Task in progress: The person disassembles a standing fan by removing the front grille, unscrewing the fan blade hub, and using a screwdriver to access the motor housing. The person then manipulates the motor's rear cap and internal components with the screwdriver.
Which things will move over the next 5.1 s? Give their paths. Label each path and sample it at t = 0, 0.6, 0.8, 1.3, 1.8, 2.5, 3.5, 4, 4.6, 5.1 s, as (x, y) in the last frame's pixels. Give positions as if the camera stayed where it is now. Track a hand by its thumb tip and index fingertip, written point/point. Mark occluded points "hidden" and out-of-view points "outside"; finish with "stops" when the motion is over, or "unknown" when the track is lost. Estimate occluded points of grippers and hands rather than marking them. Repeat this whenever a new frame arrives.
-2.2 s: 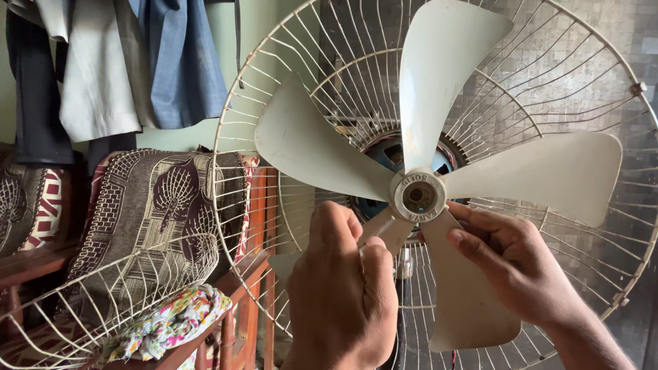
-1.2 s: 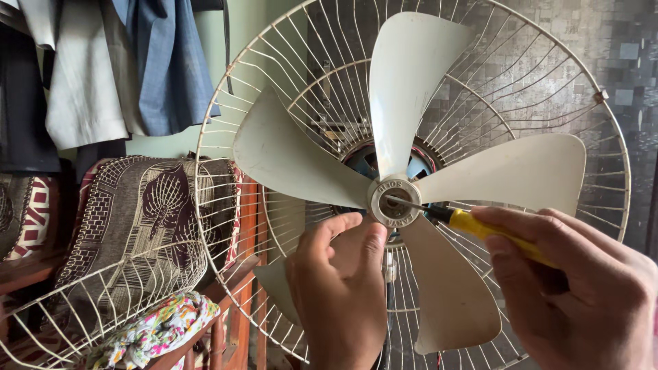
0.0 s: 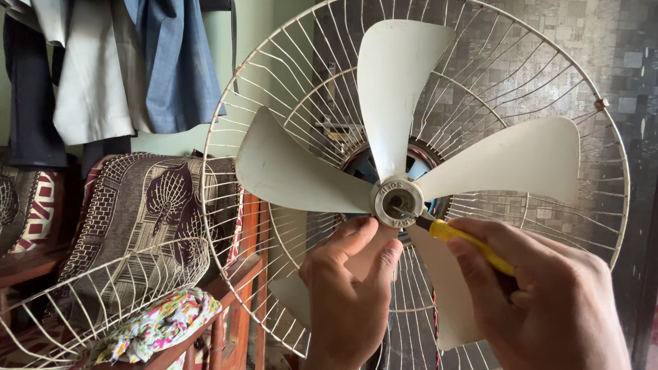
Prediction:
yellow-handled screwdriver: (455, 237) (461, 240) (476, 237) (453, 235) (466, 239) (467, 241) (465, 246) (442, 248) (464, 252) (544, 206)
standing fan with blue motor: (398, 202) (402, 199) (403, 200) (402, 198) (407, 199) (411, 200) (406, 199) (410, 203) (407, 201) (412, 195)
left hand: (394, 239)/(383, 225) (392, 248)/(371, 223) (397, 247)/(378, 221) (399, 250)/(375, 218) (405, 260)/(378, 223) (407, 263)/(381, 219) (408, 265)/(379, 220) (415, 269)/(382, 223) (410, 255)/(378, 226) (409, 215)/(398, 215)
right hand: (459, 244)/(458, 223) (466, 249)/(472, 229) (471, 240)/(474, 226) (443, 240)/(450, 222) (461, 241)/(466, 223) (462, 247)/(465, 226) (460, 253)/(454, 229) (445, 262)/(447, 248) (461, 252)/(459, 234) (574, 207)/(557, 196)

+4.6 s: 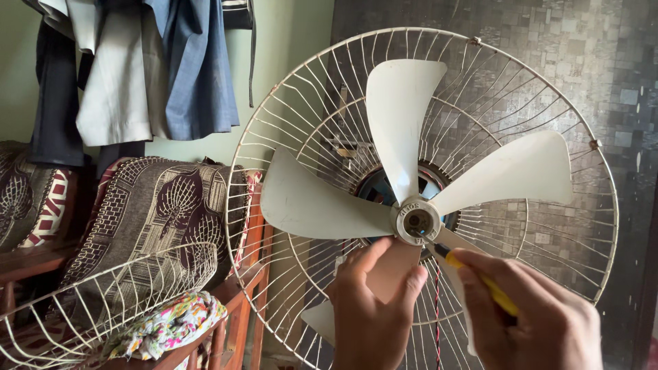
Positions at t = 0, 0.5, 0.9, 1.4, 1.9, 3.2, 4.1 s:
yellow-handled screwdriver: (468, 270) (542, 231) (541, 231) (553, 232) (470, 252) (456, 269) (425, 290)
standing fan with blue motor: (415, 220) (419, 214) (432, 218) (446, 221) (394, 217) (380, 217) (363, 209)
left hand: (417, 271)/(386, 242) (417, 233)/(404, 232) (425, 242)/(404, 233) (434, 242)/(415, 236) (386, 227)/(378, 222) (284, 300)/(222, 273) (274, 304)/(269, 293)
right hand: (466, 270)/(464, 253) (569, 233)/(553, 223) (568, 228)/(551, 226) (580, 223)/(580, 227) (492, 250)/(474, 249) (464, 276)/(464, 277) (427, 302)/(444, 302)

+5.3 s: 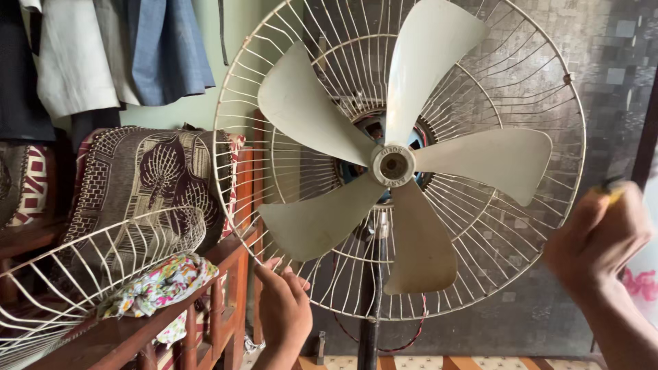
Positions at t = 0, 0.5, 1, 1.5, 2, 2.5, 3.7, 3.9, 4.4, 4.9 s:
yellow-handled screwdriver: (611, 191) (579, 193) (575, 214) (467, 264) (455, 249) hidden (401, 268) (399, 271) (395, 273) (403, 279)
standing fan with blue motor: (392, 162) (363, 166) (357, 165) (352, 167) (351, 168) (352, 163) (358, 165) (367, 166) (381, 162) (380, 163)
left hand: (288, 269)/(279, 261) (283, 268)/(269, 260) (298, 281)/(283, 279) (306, 279)/(289, 265) (319, 309)/(296, 293) (318, 304)/(298, 297) (274, 291)/(296, 290) (223, 272)/(248, 264) (209, 240)/(257, 260) (192, 220)/(223, 239)
right hand: (586, 196)/(579, 214) (542, 218)/(555, 220) (528, 225)/(549, 241) (446, 260)/(467, 279) (429, 246)/(433, 262) (367, 269)/(357, 278) (364, 279)/(384, 293) (370, 280)/(371, 283) (362, 282)/(371, 289) (361, 291)/(385, 298)

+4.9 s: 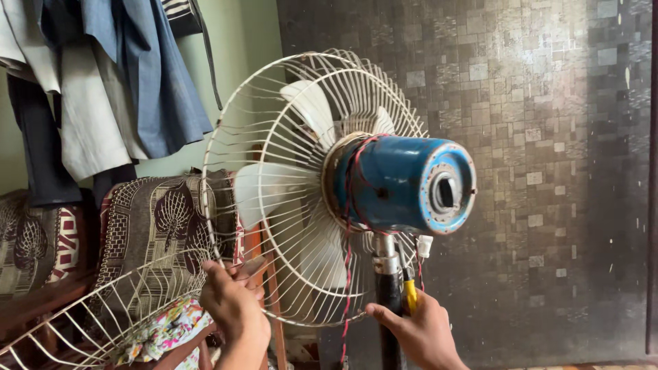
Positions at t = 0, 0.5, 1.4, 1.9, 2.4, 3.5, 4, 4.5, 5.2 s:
yellow-handled screwdriver: (410, 291) (419, 290) (409, 293) (389, 304) (399, 315) (414, 282) (436, 272) (532, 226) (404, 301)
standing fan with blue motor: (360, 185) (372, 182) (367, 183) (347, 188) (355, 185) stops
left hand: (203, 260)/(232, 274) (234, 273)/(242, 271) (233, 256)/(243, 262) (233, 262)/(243, 267) (371, 299)/(360, 294) (396, 330)/(394, 325) (352, 291)/(353, 300) (316, 260)/(315, 269) (345, 303)/(349, 294)
right hand: (369, 307)/(396, 312) (385, 301)/(396, 308) (376, 304)/(391, 319) (355, 313)/(364, 321) (407, 313)/(384, 310) (440, 264)/(389, 293) (459, 253)/(425, 274) (533, 228)/(489, 242) (363, 313)/(386, 318)

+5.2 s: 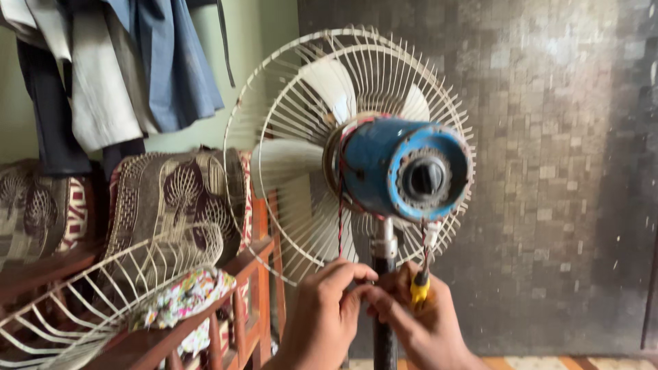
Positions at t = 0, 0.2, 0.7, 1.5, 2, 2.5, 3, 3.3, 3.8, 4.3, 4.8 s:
yellow-handled screwdriver: (421, 285) (401, 290) (343, 313) (313, 316) (310, 340) (314, 369) outside outside outside outside hidden
left hand: (364, 282)/(369, 274) (346, 307)/(347, 300) (319, 303)/(311, 315) (292, 328)/(299, 325) (289, 348)/(290, 343) outside outside outside outside outside (316, 320)/(314, 324)
right hand: (378, 295)/(402, 300) (367, 295)/(377, 302) (323, 316)/(319, 337) (302, 320)/(300, 326) (299, 351)/(301, 354) outside outside outside outside outside (321, 340)/(313, 360)

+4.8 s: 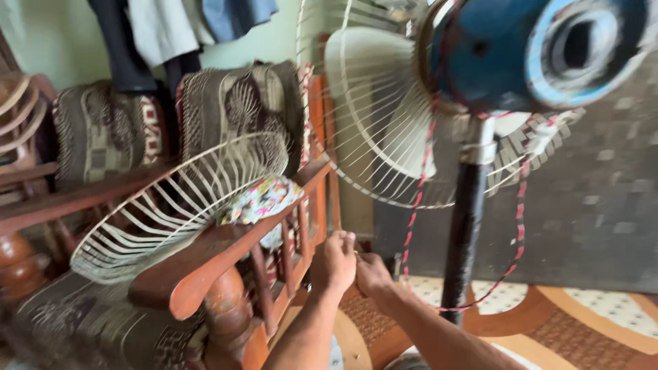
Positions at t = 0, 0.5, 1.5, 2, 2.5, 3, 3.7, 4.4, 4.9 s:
yellow-handled screwdriver: hidden hidden (632, 36) (579, 70) (578, 66) (657, 72) (623, 93) (625, 86) (604, 103)
standing fan with blue motor: (488, 57) (429, 82) (424, 85) (422, 85) (413, 80) (403, 94) (416, 95) (420, 89) (419, 90)
left hand: (350, 233)/(346, 237) (276, 184)/(304, 186) (565, 138)/(495, 17) (492, 146)/(441, 29) (462, 126)/(392, 4) (455, 139)/(388, 21) (490, 129)/(414, 12) (493, 137)/(411, 30) (500, 131)/(417, 28)
right hand: (352, 252)/(344, 270) (330, 221)/(313, 236) (645, 28)/(636, 26) (583, 62)/(576, 56) (576, 72)/(582, 58) outside/(654, 55) (631, 80)/(642, 73) (640, 70)/(646, 76) (614, 92)/(625, 85)

